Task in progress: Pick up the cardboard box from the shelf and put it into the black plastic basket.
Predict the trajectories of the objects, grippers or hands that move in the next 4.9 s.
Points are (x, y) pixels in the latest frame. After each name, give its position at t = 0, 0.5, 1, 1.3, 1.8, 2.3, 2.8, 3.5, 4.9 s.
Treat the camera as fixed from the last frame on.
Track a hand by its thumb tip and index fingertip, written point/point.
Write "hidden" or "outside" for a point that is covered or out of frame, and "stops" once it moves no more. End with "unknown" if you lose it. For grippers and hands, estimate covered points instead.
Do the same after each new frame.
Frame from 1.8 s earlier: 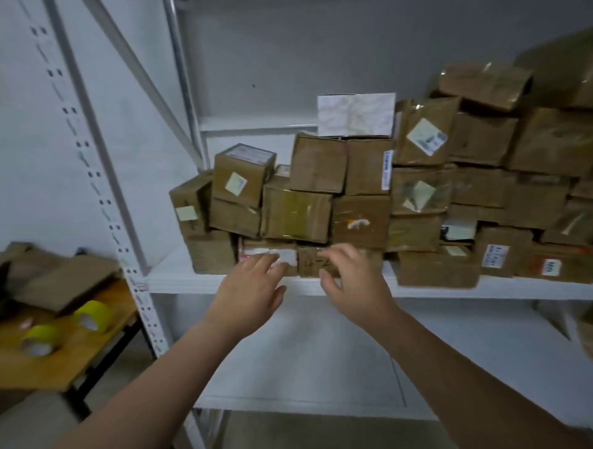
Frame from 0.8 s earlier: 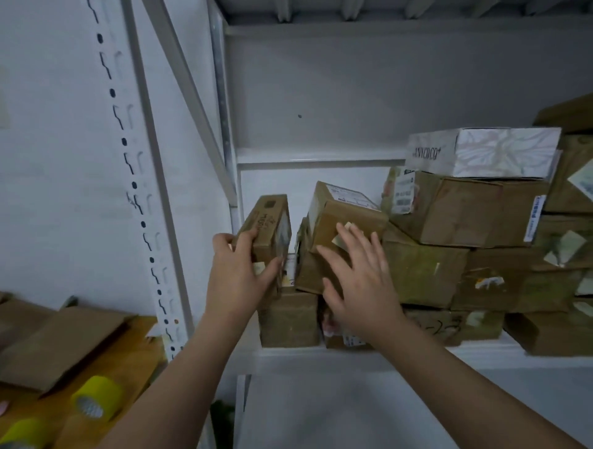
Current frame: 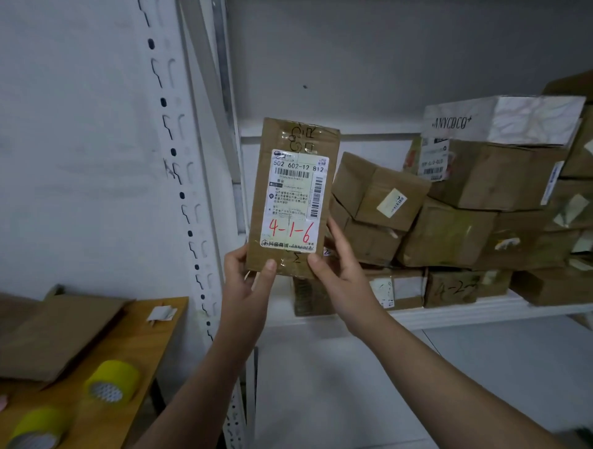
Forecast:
flat cardboard box marked 4-1-6: (293, 197) (278, 205) (255, 262) (255, 288) (251, 286) (267, 312) stops
cardboard box marked 4-1-65: (381, 193) (381, 193) (381, 193) (381, 193) (381, 193) (381, 193) (385, 185) (393, 145) (257, 271)
left hand: (273, 263)/(260, 246) (268, 271)/(245, 245) (252, 335)/(257, 297) (251, 344)/(257, 311) (259, 307)/(262, 294) (369, 230)/(355, 189) (389, 181)/(376, 159) (360, 199)/(349, 166) (253, 291)/(263, 251)
right hand: (308, 257)/(326, 217) (300, 262)/(312, 223) (286, 294)/(290, 274) (287, 298)/(283, 297) (287, 313)/(285, 301) (411, 234)/(408, 220) (417, 184)/(416, 167) (418, 199)/(428, 172) (277, 275)/(278, 247)

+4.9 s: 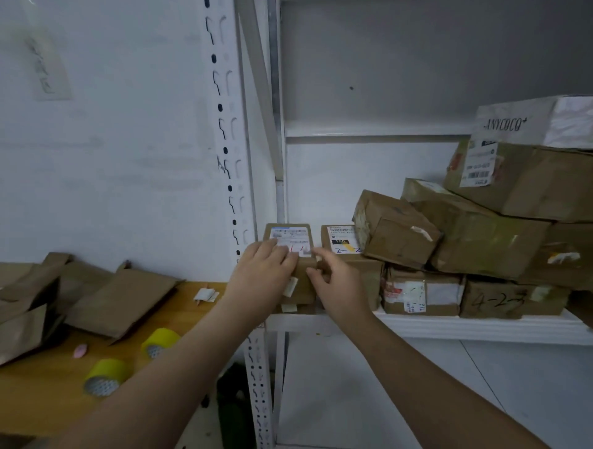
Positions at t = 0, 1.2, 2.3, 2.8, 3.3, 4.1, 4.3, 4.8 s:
cardboard box marked 4-2-65: (396, 230) (384, 223) (380, 184) (383, 194) (341, 184) (290, 216) stops
left hand: (286, 278)/(297, 243) (358, 270)/(357, 248) (384, 232)/(343, 182) (360, 229)/(345, 192) (330, 243)/(323, 191) (281, 236)/(285, 204) (310, 262)/(310, 241) (339, 270)/(336, 266)
right hand: (308, 266)/(311, 241) (394, 259)/(373, 210) (412, 236)/(440, 200) (401, 228)/(429, 192) (361, 215)/(382, 192) (309, 226)/(319, 198) (349, 249)/(352, 227) (369, 273)/(369, 268)

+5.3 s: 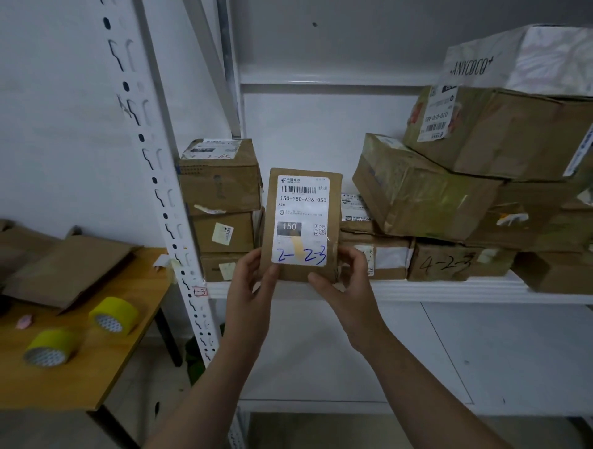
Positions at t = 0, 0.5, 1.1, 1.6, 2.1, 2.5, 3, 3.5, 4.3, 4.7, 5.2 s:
cardboard box marked 2-2-3: (302, 225) (301, 232) (283, 232) (303, 265) stops
white patterned ANYCOCO box: (519, 62) (519, 62) (519, 62) (519, 62) (542, 67) (524, 68) outside outside (377, 129) (361, 164) (416, 227)
left hand: (275, 268)/(267, 248) (279, 261)/(272, 225) (274, 253)/(275, 231) (366, 207)/(371, 183) (560, 56)/(519, 0) (557, 34)/(523, 11) outside (432, 121)/(356, 3) (348, 201)/(326, 148) (338, 242)/(300, 174) (398, 320)/(360, 244)
right hand: (309, 278)/(331, 251) (323, 237)/(332, 223) (307, 254)/(311, 214) (423, 199)/(427, 177) outside outside (592, 75)/outside (481, 97)/(538, 5) (446, 185)/(496, 93) (433, 211)/(464, 139) (501, 302)/(526, 242)

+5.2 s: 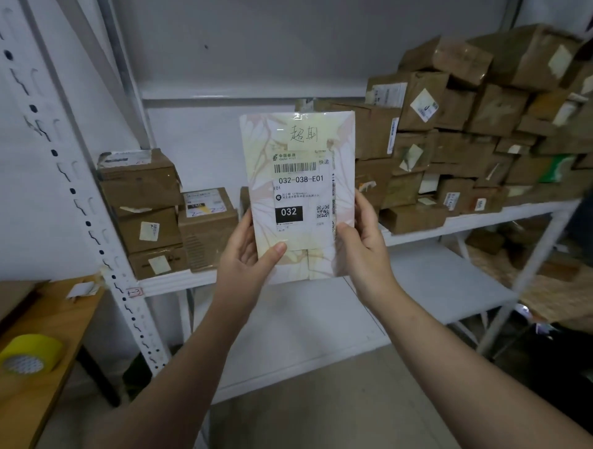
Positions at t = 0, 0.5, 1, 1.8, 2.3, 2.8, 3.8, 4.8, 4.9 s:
white patterned ANYCOCO box: (298, 196) (511, 260) outside outside outside outside outside outside outside
left hand: (285, 249)/(257, 208) (474, 298)/(453, 256) outside outside outside outside outside outside outside
right hand: (339, 224)/(345, 187) (540, 287)/(555, 258) outside outside outside outside outside outside outside

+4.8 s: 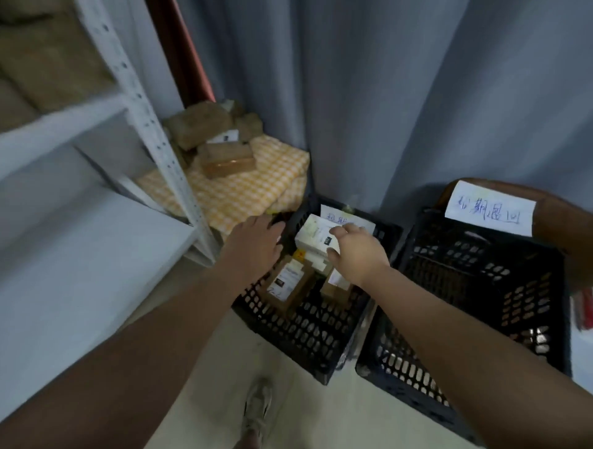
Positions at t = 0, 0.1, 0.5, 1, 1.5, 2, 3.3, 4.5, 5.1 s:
left hand: (281, 239)/(282, 217) (258, 230)/(256, 207) outside unknown
right hand: (329, 245)/(333, 227) (310, 238)/(313, 218) outside unknown

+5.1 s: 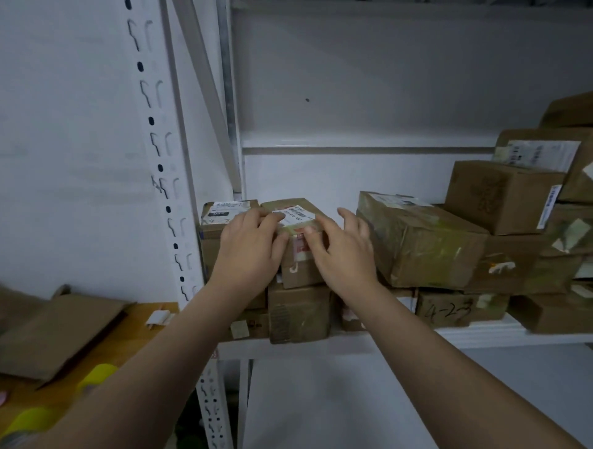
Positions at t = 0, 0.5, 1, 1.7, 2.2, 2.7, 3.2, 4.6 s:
long cardboard box with yellow tape: (422, 241) (418, 242) (415, 232) (431, 222) (455, 224) (439, 257) (486, 302) outside
left hand: (284, 228)/(280, 210) (411, 239)/(401, 218) (420, 250)/(417, 253) (446, 310)/(408, 265) (443, 280)/(410, 232) (372, 278)/(348, 230) (478, 321)/(421, 232) outside
right hand: (311, 224)/(315, 213) (457, 244)/(459, 229) (474, 252)/(473, 247) (488, 294)/(514, 272) (530, 284)/(562, 258) (559, 287)/outside outside unknown

